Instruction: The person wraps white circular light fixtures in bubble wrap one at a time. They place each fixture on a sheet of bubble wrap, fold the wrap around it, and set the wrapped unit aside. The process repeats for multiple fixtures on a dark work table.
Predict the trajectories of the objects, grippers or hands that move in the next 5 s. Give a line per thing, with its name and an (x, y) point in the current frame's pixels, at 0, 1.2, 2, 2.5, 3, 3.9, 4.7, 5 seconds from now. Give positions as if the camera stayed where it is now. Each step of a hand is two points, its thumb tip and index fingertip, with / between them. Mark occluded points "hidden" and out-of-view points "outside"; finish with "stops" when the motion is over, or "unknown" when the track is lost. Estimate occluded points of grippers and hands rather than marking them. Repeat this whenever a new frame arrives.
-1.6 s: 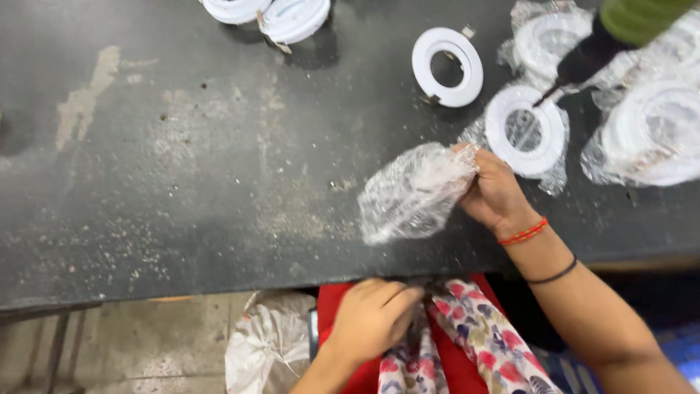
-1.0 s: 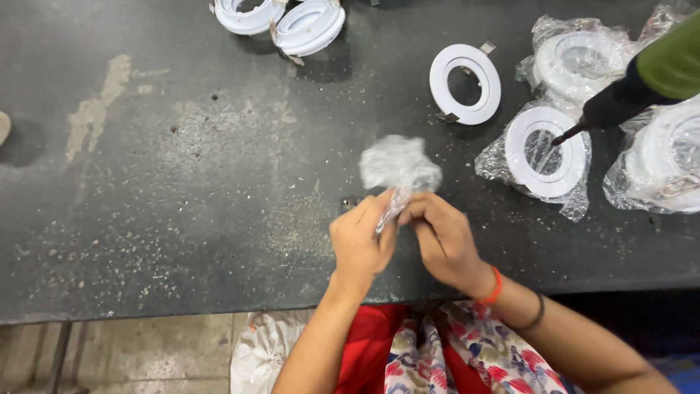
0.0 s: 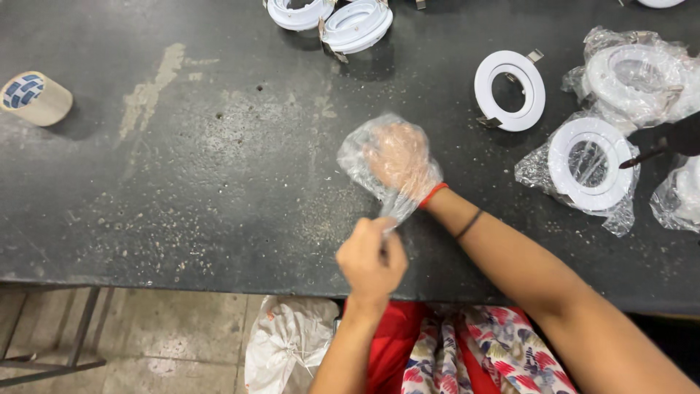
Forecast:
clear plastic wrap bag: (388, 166) (407, 198) (393, 182) (354, 159) (369, 159) (379, 138) (381, 158) (376, 159)
white ring light fixture: (510, 91) (510, 91) (507, 86) (483, 213) (447, 217) (414, 157) (376, 164) (374, 151)
left hand: (389, 228)/(395, 221) (406, 187)/(406, 153) (428, 220)/(438, 194) (402, 180)/(406, 156) (420, 172)/(412, 171) (394, 215)/(394, 203) (377, 214)/(368, 193) (345, 217)/(345, 205)
right hand: (366, 153)/(362, 121) (422, 271)/(422, 236) (467, 117)/(493, 98) (542, 212)/(512, 202) (481, 231)/(461, 222) (435, 179)/(432, 162) (392, 188)/(392, 167) (378, 183)/(407, 144)

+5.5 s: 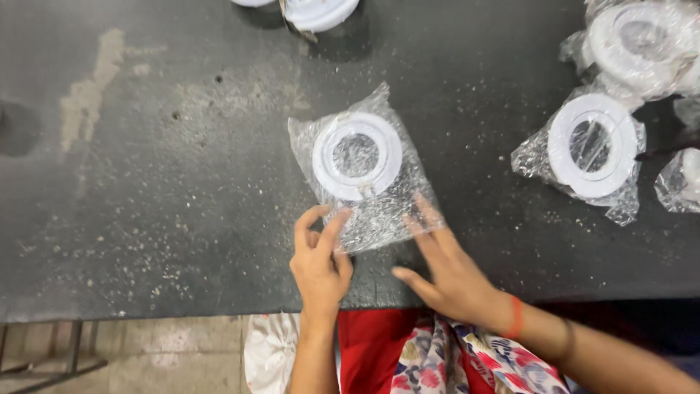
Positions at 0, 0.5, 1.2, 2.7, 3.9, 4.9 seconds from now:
clear plastic wrap bag: (363, 172) (362, 175) (425, 207) (429, 212) (403, 196) (605, 148)
white ring light fixture: (357, 155) (358, 154) (417, 207) (417, 206) (405, 196) (607, 142)
left hand: (334, 244)/(342, 214) (345, 226)/(329, 181) (413, 224)/(410, 182) (417, 225)/(420, 185) (397, 211)/(393, 186) unknown
right hand: (403, 273)/(410, 220) (401, 205)/(390, 181) (474, 208)/(457, 200) (473, 223)/(466, 206) (425, 225)/(426, 212) (620, 199)/(625, 204)

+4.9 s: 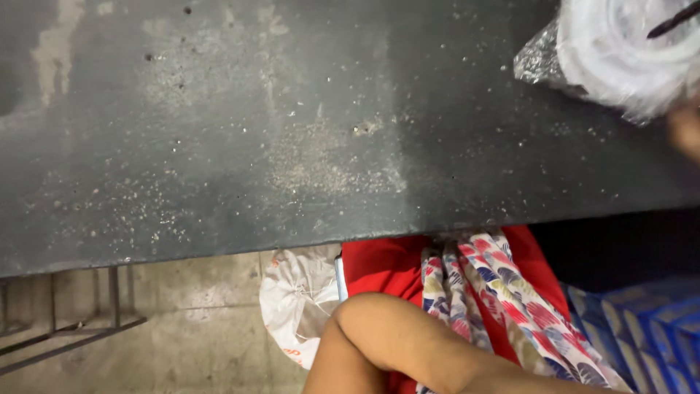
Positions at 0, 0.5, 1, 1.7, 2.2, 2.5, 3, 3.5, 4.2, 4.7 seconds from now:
clear plastic wrap bag: (629, 49) (601, 40) stops
white ring light fixture: (632, 42) (601, 37) stops
clear plastic wrap bag: hidden hidden hidden (438, 231) (502, 256) (526, 254) (465, 185) (401, 113) (383, 58) (416, 14)
clear plastic wrap bag: hidden hidden hidden hidden hidden (437, 270) (401, 191) (331, 90) (270, 87) outside
right hand: (643, 111)/(649, 115) (642, 122)/(644, 116) (447, 298)/(421, 285) (456, 243)/(445, 223) (542, 253)/(539, 247) (571, 200)/(587, 190) (454, 201)/(440, 192) (381, 138)/(377, 105) (412, 53)/(410, 22) (450, 23)/outside

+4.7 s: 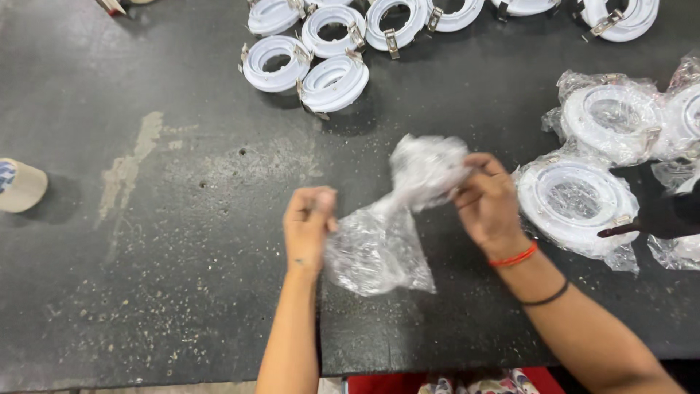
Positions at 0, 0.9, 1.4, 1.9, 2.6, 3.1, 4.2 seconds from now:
clear plastic wrap bag: (427, 170) (369, 197) (396, 224) (431, 172) (403, 220) (366, 218) (366, 209)
white ring light fixture: (334, 83) (334, 83) (334, 83) (334, 83) (334, 83) (334, 83) (362, 97)
left hand: (333, 199)/(329, 198) (315, 229)/(309, 221) (377, 239)/(366, 240) (419, 263)/(416, 261) (354, 224)/(354, 220) (293, 211)/(282, 203) (378, 237)/(371, 231)
right hand: (454, 179)/(456, 164) (414, 210)/(438, 197) (396, 270)/(382, 252) (403, 167)/(416, 114) (347, 237)/(370, 158) (394, 274)/(381, 236) (336, 130)/(354, 102)

